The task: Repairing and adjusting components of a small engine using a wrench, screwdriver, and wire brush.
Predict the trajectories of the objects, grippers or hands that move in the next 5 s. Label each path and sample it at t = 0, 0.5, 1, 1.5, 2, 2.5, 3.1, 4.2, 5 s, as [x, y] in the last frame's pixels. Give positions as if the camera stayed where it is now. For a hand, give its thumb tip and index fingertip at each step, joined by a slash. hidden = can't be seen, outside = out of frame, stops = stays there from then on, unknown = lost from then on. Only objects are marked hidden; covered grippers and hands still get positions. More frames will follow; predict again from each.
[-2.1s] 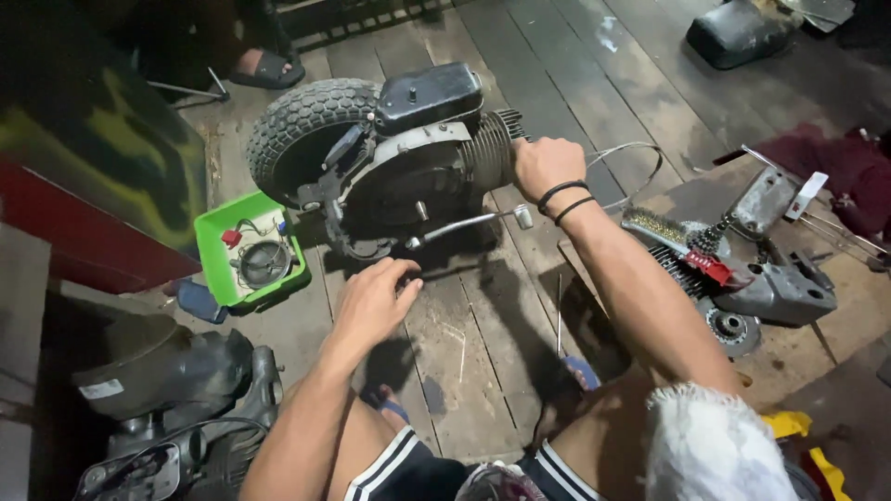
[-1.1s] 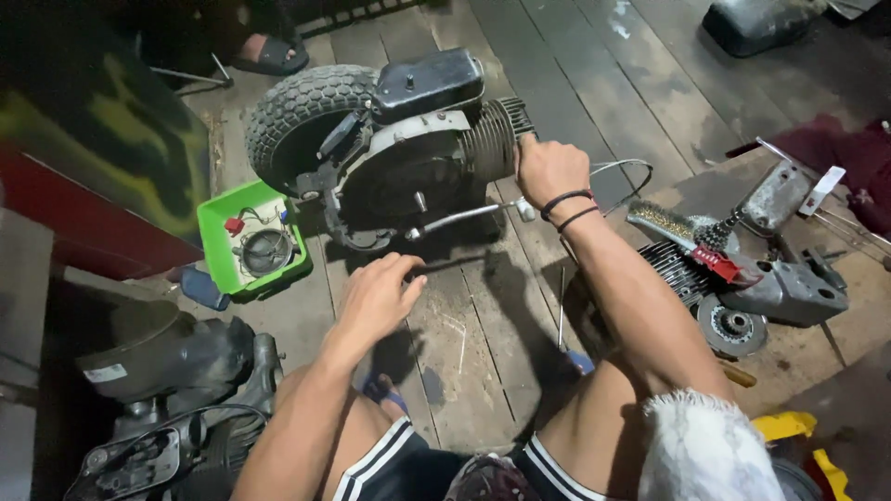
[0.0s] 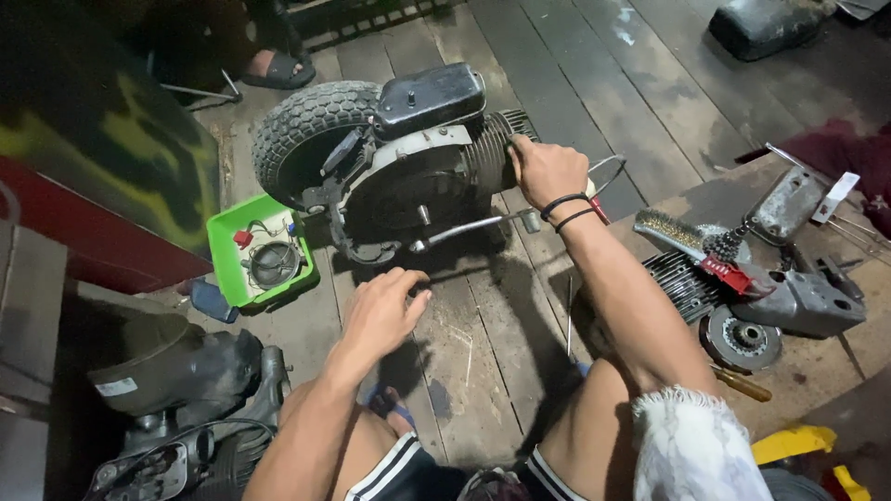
thin bent metal wire: [607, 163] [611, 165] [621, 200] [564, 240] [580, 241] [577, 221] [607, 205] [552, 217] [549, 220]
left hand: [424, 296]/[425, 281] [421, 295]/[423, 281] [418, 295]/[418, 279] [415, 290]/[415, 275] [458, 263]/[444, 271] [475, 241]/[472, 231] [497, 245]/[490, 236] [494, 265]/[489, 253] [506, 263]/[500, 253]
right hand: [519, 148]/[521, 144] [529, 169]/[524, 158] [542, 204]/[547, 206] [552, 163]/[556, 161] [570, 168]/[571, 167] [580, 147]/[574, 145] [602, 141]/[601, 139] [553, 150]/[564, 164] [557, 166]/[566, 172]

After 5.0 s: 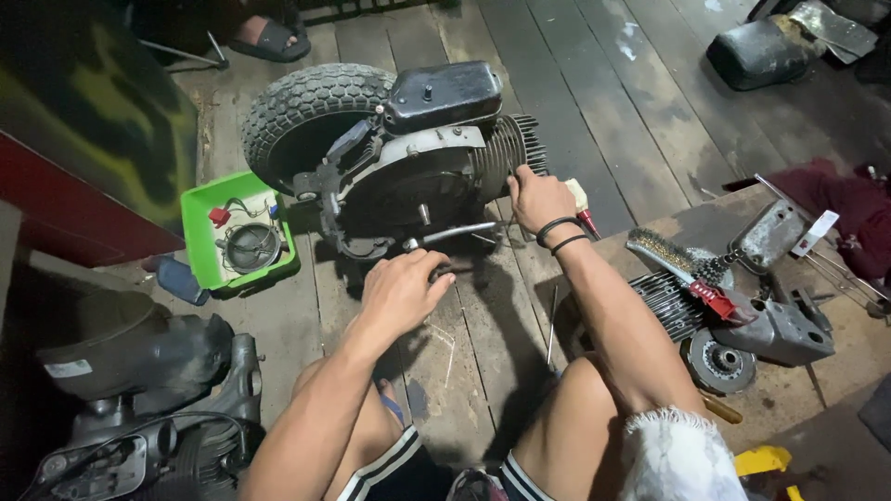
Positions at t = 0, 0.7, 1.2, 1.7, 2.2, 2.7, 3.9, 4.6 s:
right hand: [513, 180]/[522, 187] [503, 190]/[500, 198] [512, 179]/[515, 187] [520, 163]/[524, 168] [518, 167]/[526, 173] [519, 160]/[527, 166] [524, 162]/[530, 168] [519, 168]/[526, 179]

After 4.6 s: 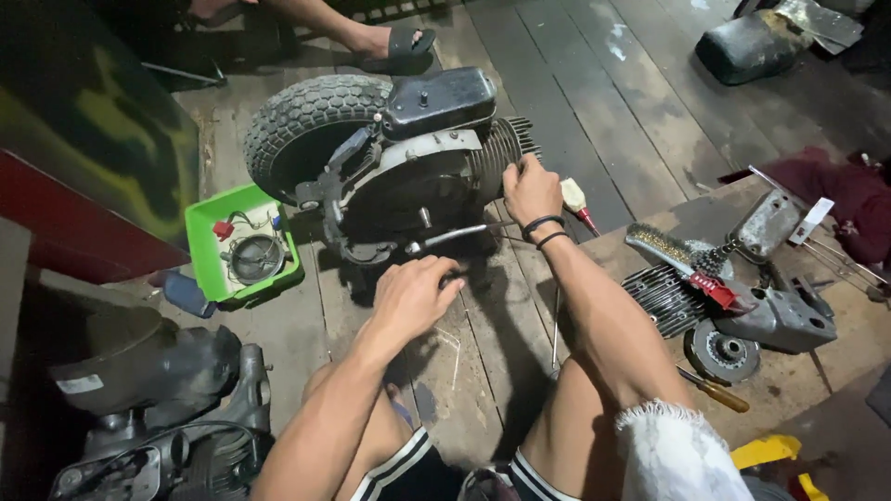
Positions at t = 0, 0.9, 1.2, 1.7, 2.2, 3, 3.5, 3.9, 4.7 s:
thin bent metal wire: [504, 232] [491, 246] [508, 232] [500, 199] [506, 205] [536, 270] [534, 238] [525, 235] [525, 263]
right hand: [512, 167]/[519, 177] [507, 171]/[516, 179] [509, 167]/[517, 176] [492, 217]/[504, 207] [497, 233]/[508, 230] [528, 203]/[518, 182] [536, 242]/[530, 236] [537, 253]/[532, 238] [517, 203]/[521, 202]

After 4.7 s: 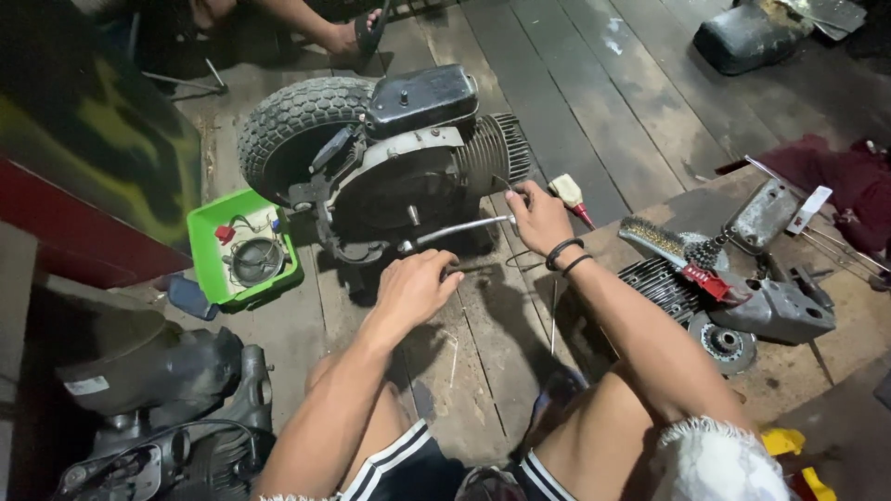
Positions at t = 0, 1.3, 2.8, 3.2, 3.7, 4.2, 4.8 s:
thin bent metal wire: [518, 256] [587, 176] [583, 197] [587, 189] [577, 178] [583, 183] [584, 190]
left hand: [455, 277]/[453, 265] [453, 281]/[452, 270] [439, 284]/[438, 268] stops
right hand: [508, 196]/[514, 196] [509, 150]/[518, 152] [509, 154]/[519, 150] [515, 153]/[514, 146] [513, 161]/[512, 159] [518, 153]/[513, 146] [514, 164]/[510, 155]

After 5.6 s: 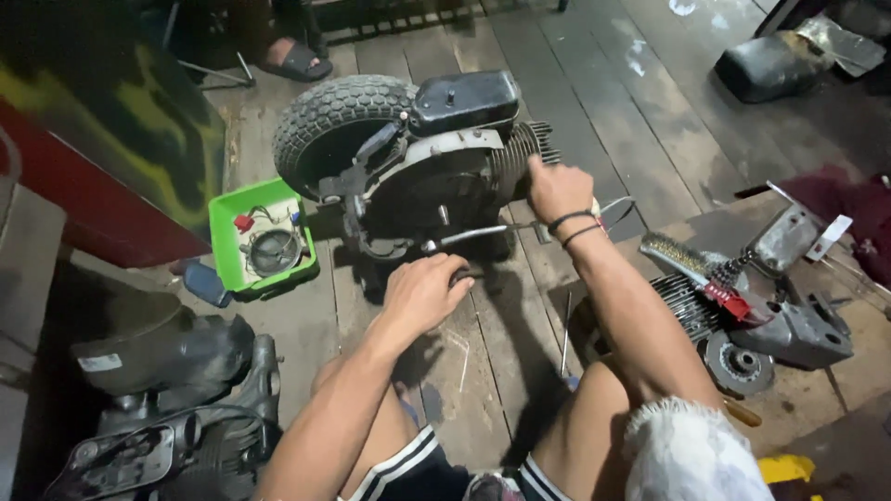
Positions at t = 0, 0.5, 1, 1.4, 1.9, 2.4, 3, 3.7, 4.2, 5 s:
thin bent metal wire: [615, 202] [618, 211] [610, 212] [604, 197] [611, 208] [610, 201] [615, 213] [607, 212] stops
right hand: [541, 172]/[539, 169] [545, 172]/[544, 171] [544, 170]/[544, 163] [536, 171]/[534, 167] [543, 160]/[542, 158] [546, 166]/[545, 165] [549, 182]/[548, 177] [536, 197]/[535, 194] [533, 197]/[531, 196] [541, 194]/[542, 191]

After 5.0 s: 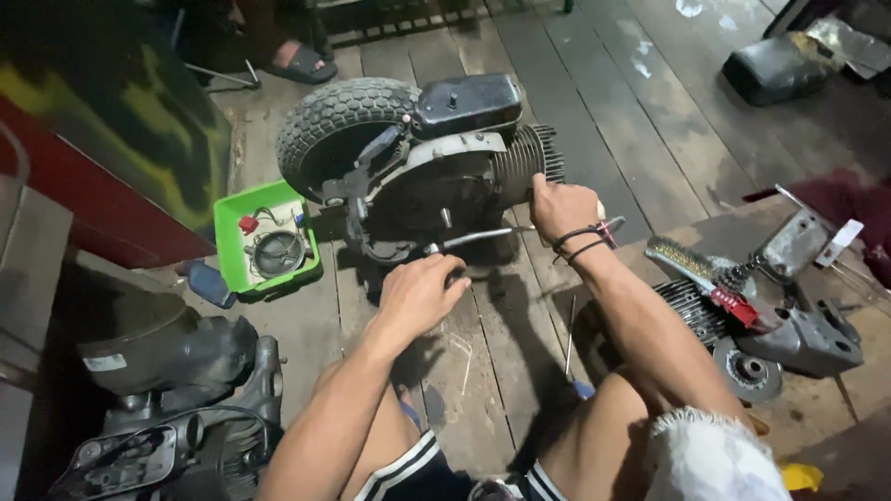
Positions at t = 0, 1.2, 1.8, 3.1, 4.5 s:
thin bent metal wire: [611, 221] [526, 279] [511, 275] hidden [527, 231]
right hand: [545, 196]/[546, 193] [521, 222]/[530, 224] [523, 225]/[530, 229] [520, 211]/[527, 212] [533, 161]/[545, 163]

